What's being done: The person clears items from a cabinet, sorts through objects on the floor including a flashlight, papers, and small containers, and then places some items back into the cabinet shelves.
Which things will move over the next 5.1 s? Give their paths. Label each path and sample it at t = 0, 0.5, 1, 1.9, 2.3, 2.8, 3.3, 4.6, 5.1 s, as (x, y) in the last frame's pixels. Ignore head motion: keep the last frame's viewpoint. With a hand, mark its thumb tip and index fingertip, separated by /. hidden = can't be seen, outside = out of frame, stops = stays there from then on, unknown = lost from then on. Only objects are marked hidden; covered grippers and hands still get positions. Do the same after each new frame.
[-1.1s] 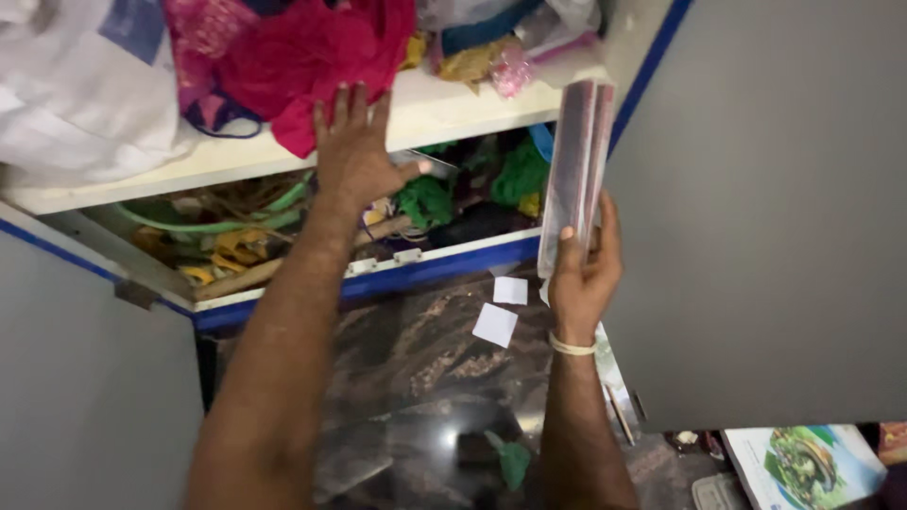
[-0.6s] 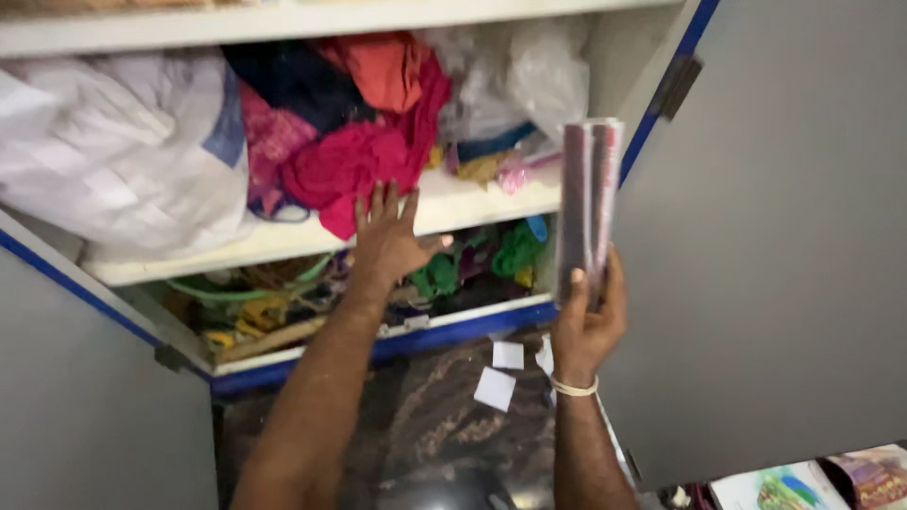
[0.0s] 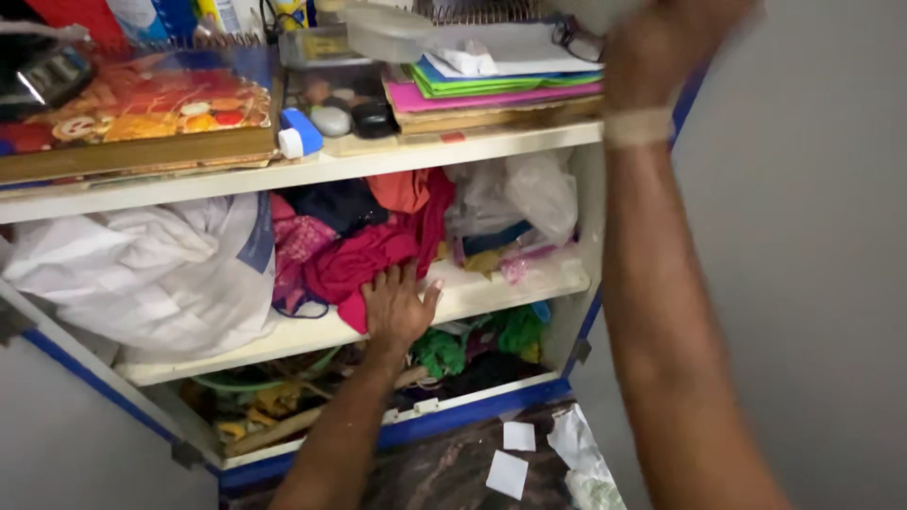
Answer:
small packet of pink beads: (516, 269) (516, 269) (508, 263) (513, 275) (513, 275) (513, 275) (513, 275) (530, 281) (548, 277)
translucent white plastic bag: (533, 195) (533, 195) (533, 195) (422, 208) (452, 211) (421, 219) (454, 217) stops
blue plastic bag: (492, 239) (492, 239) (492, 239) (492, 239) (492, 239) (492, 239) (504, 215) (513, 216) (513, 216)

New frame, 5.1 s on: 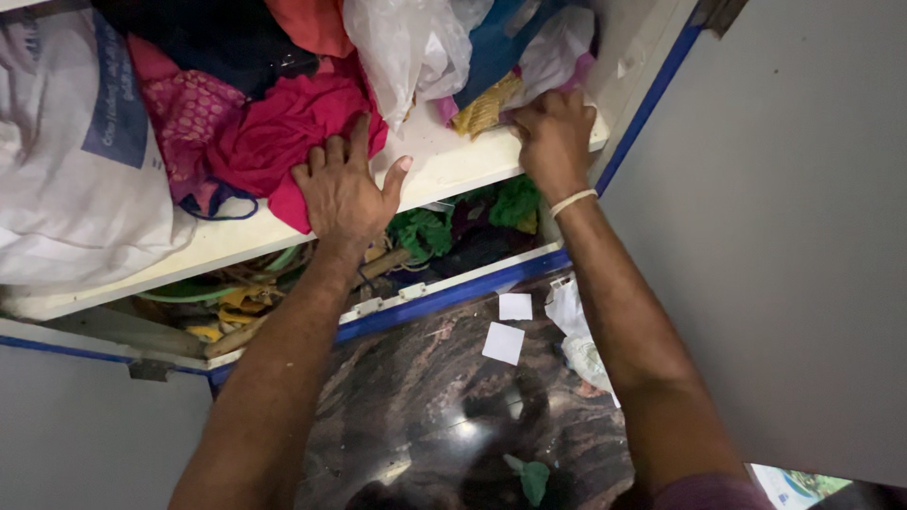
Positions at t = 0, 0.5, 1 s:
small packet of pink beads: (550, 137) (573, 130) hidden
right hand: (514, 130)/(511, 117) (531, 325)/(529, 320) (638, 397)/(646, 395)

